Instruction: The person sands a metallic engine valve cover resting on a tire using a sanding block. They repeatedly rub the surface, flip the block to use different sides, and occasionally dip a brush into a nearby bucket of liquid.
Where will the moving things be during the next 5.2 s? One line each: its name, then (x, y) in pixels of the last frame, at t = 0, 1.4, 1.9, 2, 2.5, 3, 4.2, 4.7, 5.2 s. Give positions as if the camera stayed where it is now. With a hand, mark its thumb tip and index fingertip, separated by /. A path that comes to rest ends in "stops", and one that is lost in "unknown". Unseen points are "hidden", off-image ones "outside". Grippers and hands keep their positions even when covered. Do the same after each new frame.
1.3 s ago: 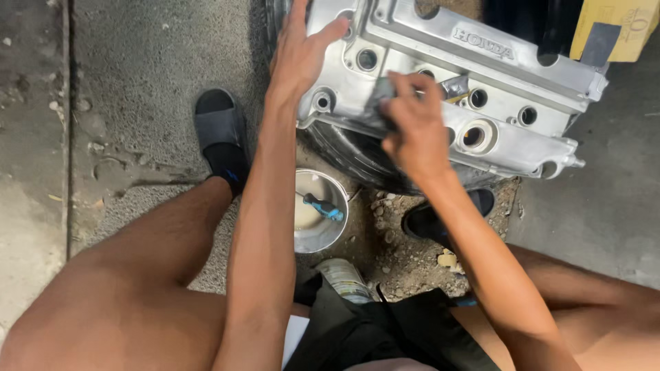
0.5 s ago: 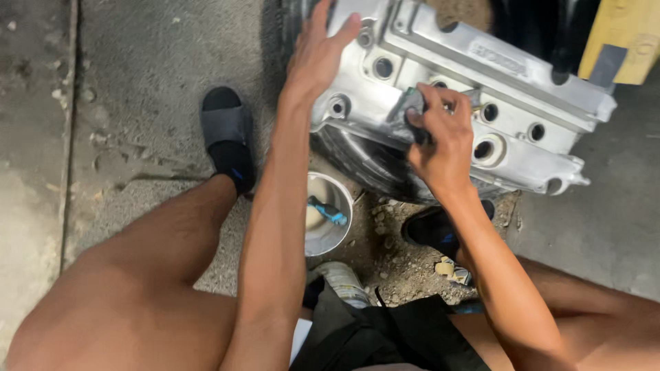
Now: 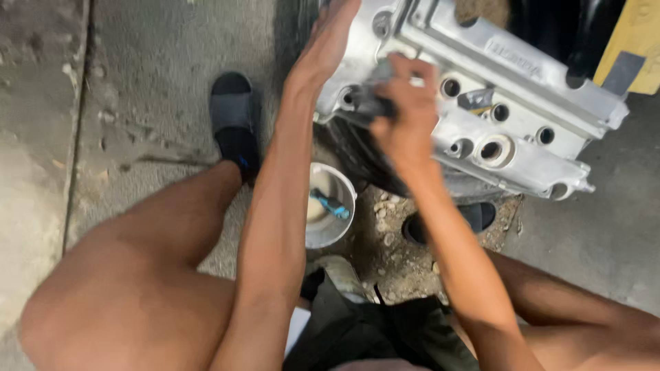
sanding block (green and yellow sponge wrapped in grey sandpaper): (379, 89) (335, 92) (340, 85) (377, 105) (393, 95) (459, 131) (392, 125) (358, 105) (390, 121)
left hand: outside (354, 0)/outside outside (343, 1)/outside outside outside (355, 10)/(347, 7) (354, 7)/(343, 1) outside
right hand: (383, 111)/(386, 88) (352, 120)/(348, 91) (360, 117)/(363, 91) (388, 133)/(389, 108) (390, 129)/(396, 102) (451, 151)/(458, 132) (396, 150)/(379, 122) (384, 141)/(378, 115) (398, 144)/(383, 118)

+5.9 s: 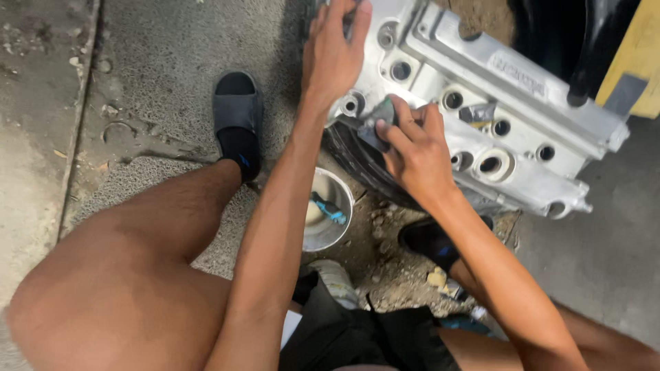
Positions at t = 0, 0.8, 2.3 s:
sanding block (green and yellow sponge wrapped in grey sandpaper): (379, 122) (369, 89) (427, 105)
left hand: (363, 9)/(352, 6) (369, 11)/(354, 16) (413, 133)/(447, 55)
right hand: (384, 143)/(376, 119) (381, 126)/(381, 104) (457, 88)/(421, 78)

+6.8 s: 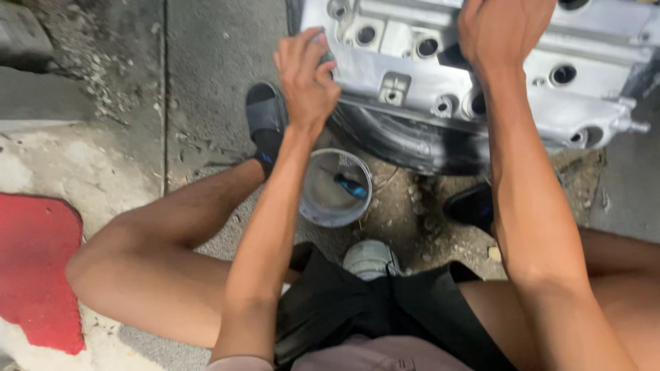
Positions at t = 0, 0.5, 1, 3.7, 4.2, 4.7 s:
left hand: (325, 72)/(327, 49) (332, 81)/(330, 39) (342, 68)/(324, 39) (371, 52)/(368, 47) (370, 38)/(364, 35) (364, 19)/(357, 6)

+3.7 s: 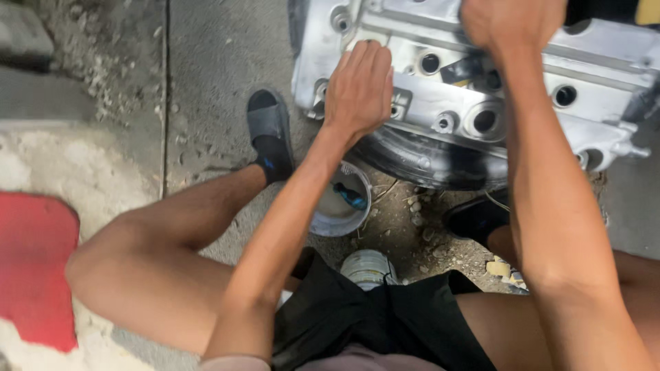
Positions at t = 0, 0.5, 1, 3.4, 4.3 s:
sanding block (green and yellow sponge wrapped in grey sandpaper): hidden hidden hidden (327, 19) (512, 57)
left hand: (375, 66)/(372, 61) (375, 53)/(369, 49) (369, 34)/(362, 21) outside (496, 80)/(507, 47)

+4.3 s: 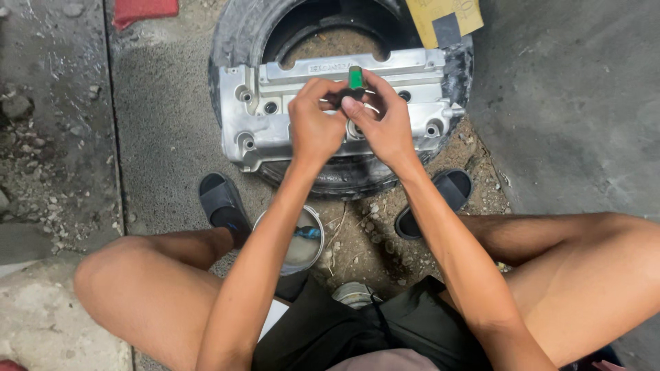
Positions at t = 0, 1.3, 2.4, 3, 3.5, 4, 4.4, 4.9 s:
sanding block (green and yellow sponge wrapped in grey sandpaper): (353, 87) (362, 90) (382, 97) (421, 92) (395, 118) (381, 120) (371, 127) (428, 120)
left hand: (353, 103)/(347, 82) (368, 115)/(361, 78) (373, 119)/(374, 92) (376, 109)/(375, 91) (353, 105)/(348, 108) (324, 102)/(323, 109) stops
right hand: (350, 100)/(358, 74) (373, 87)/(376, 90) (389, 93)/(392, 91) (408, 97)/(422, 102) (387, 133)/(388, 116) (388, 134)/(389, 120) (381, 138)/(378, 122) (405, 124)/(411, 113)

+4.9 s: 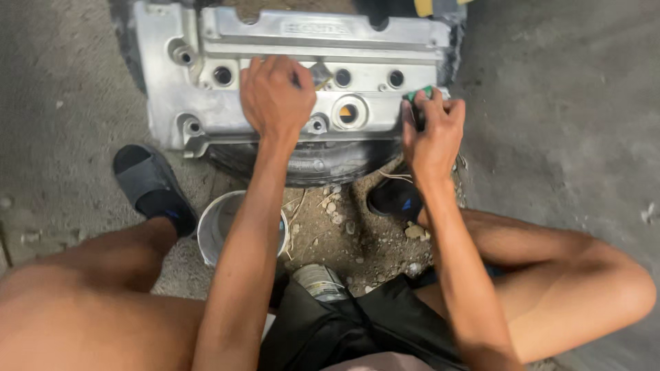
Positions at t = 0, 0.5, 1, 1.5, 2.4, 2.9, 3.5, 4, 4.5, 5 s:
sanding block (green and yellow sponge wrapped in grey sandpaper): (417, 105) (374, 104) (399, 106) (367, 109) (432, 113) (405, 138) (419, 127) (423, 90) (410, 120) (421, 98)
left hand: (293, 63)/(290, 75) (294, 62)/(290, 77) (294, 60)/(291, 78) (295, 62)/(292, 79) (289, 63)/(285, 83) (287, 65)/(283, 85) (285, 69)/(282, 86) (284, 67)/(280, 84) stops
right hand: (389, 106)/(398, 94) (388, 109)/(395, 94) (382, 108)/(385, 93) (371, 114)/(377, 100) (415, 117)/(421, 111) (400, 140)/(408, 133) (414, 119)/(420, 113) (414, 107)/(437, 86) (411, 115)/(436, 86) (410, 106)/(433, 85)

